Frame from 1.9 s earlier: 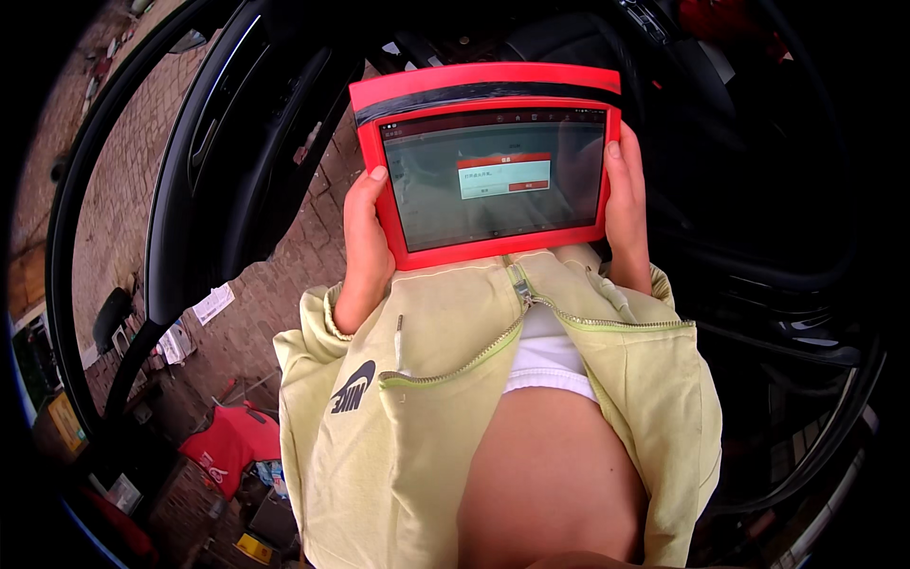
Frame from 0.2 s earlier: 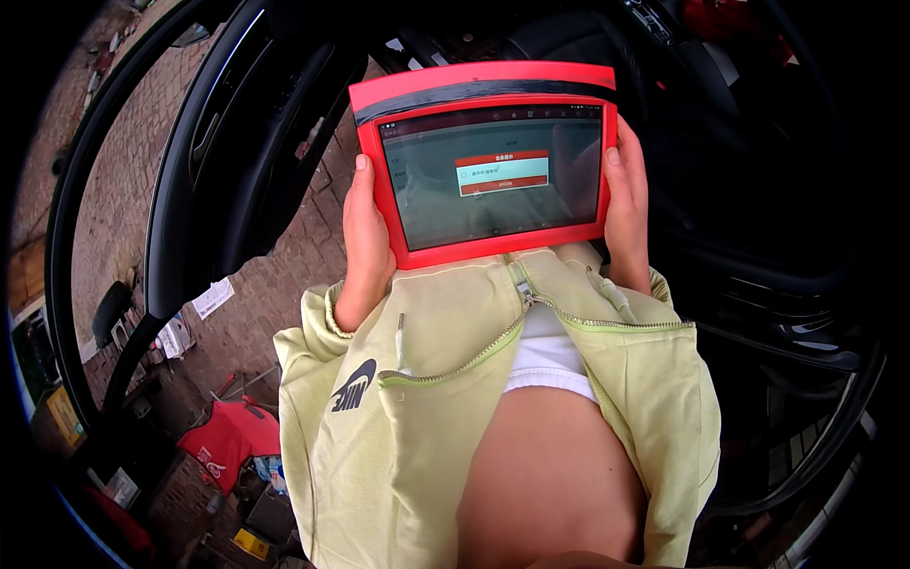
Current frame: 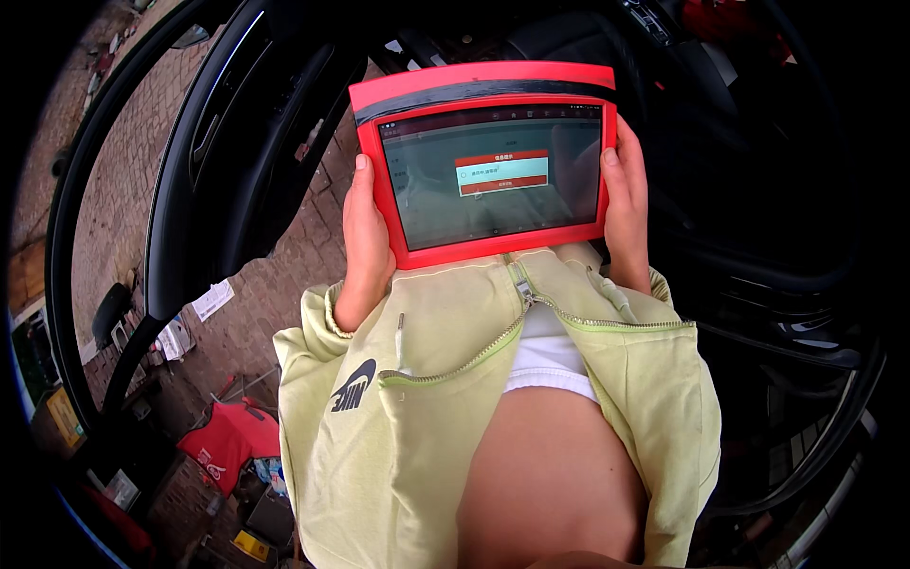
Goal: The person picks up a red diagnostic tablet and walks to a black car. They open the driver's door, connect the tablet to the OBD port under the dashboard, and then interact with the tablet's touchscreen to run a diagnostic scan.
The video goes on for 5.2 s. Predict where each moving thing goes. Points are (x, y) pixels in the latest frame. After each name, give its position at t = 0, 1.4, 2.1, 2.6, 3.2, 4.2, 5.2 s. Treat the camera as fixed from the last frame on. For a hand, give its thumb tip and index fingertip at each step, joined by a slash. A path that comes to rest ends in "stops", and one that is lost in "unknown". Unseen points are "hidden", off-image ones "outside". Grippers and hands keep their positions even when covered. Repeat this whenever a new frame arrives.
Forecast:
right hand: (604, 148)/(610, 114) (587, 152)/(607, 115) (582, 155)/(606, 116) stops

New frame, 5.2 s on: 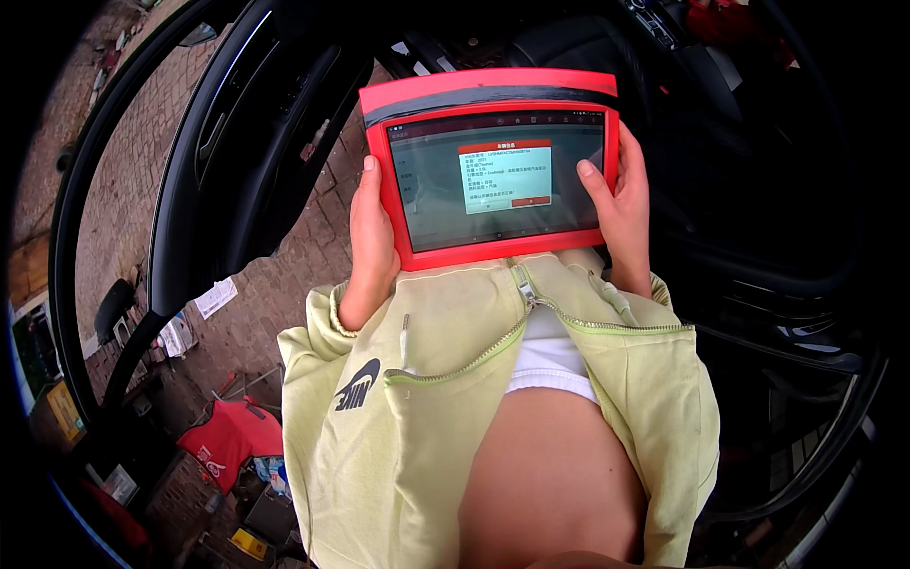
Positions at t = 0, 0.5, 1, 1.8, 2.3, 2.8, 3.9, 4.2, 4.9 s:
red diagnostic tablet: (495, 168) (495, 167) (495, 167) (485, 160) (431, 222) (364, 266) (314, 323) (293, 351) (255, 464)

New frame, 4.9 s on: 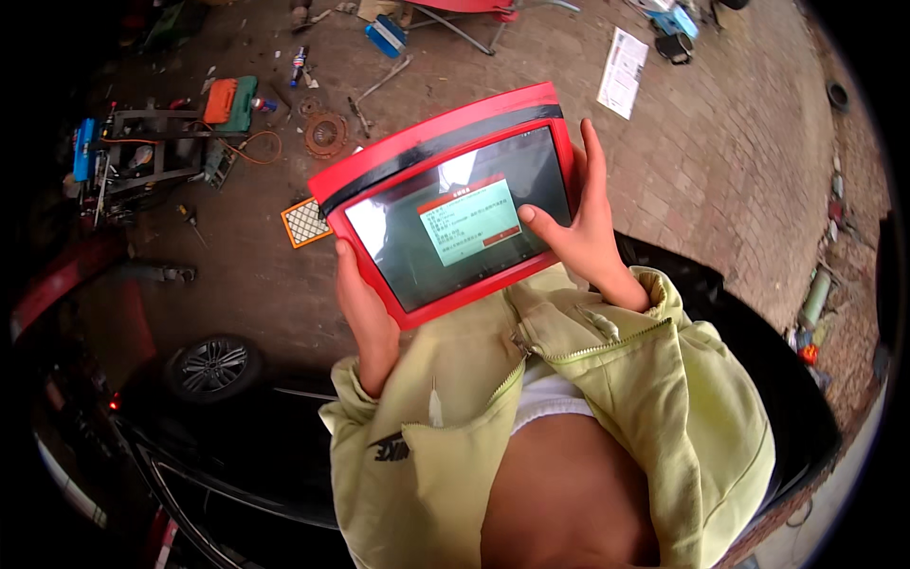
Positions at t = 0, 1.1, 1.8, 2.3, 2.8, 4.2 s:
red diagnostic tablet: (451, 206) (793, 49) (694, 35) (664, 130) (682, 124) (616, 146)
right hand: (524, 207)/(587, 124) (815, 78)/(829, 118) (686, 26)/(693, 83) (634, 106)/(616, 139) (650, 81)/(613, 100) (602, 71)/(523, 53)

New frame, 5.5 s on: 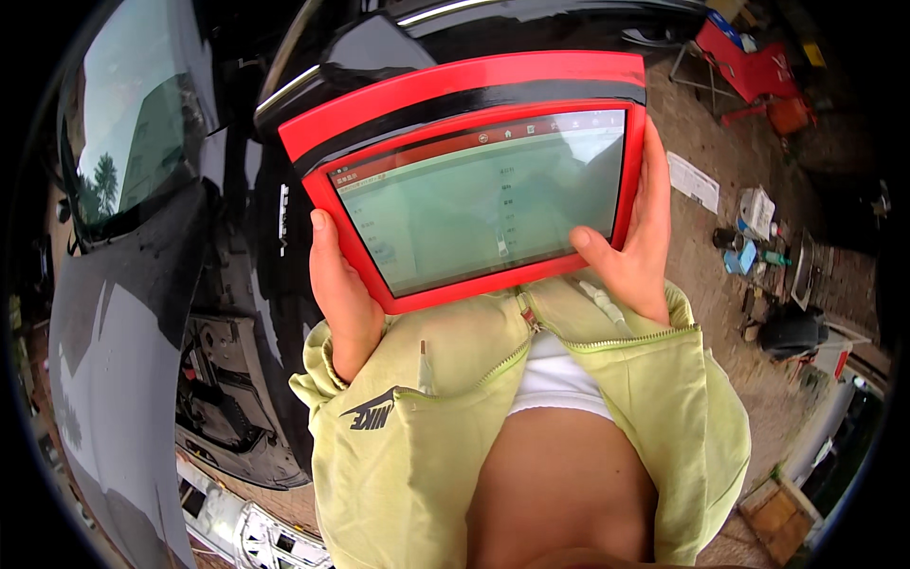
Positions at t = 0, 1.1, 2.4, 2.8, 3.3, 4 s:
red diagnostic tablet: (473, 182) (784, 198) (766, 3) hidden hidden outside
left hand: (312, 215)/(350, 181) (764, 139)/(757, 155) outside unknown
right hand: (571, 226)/(645, 121) (800, 230)/(809, 238) (785, 20)/(787, 18) unknown

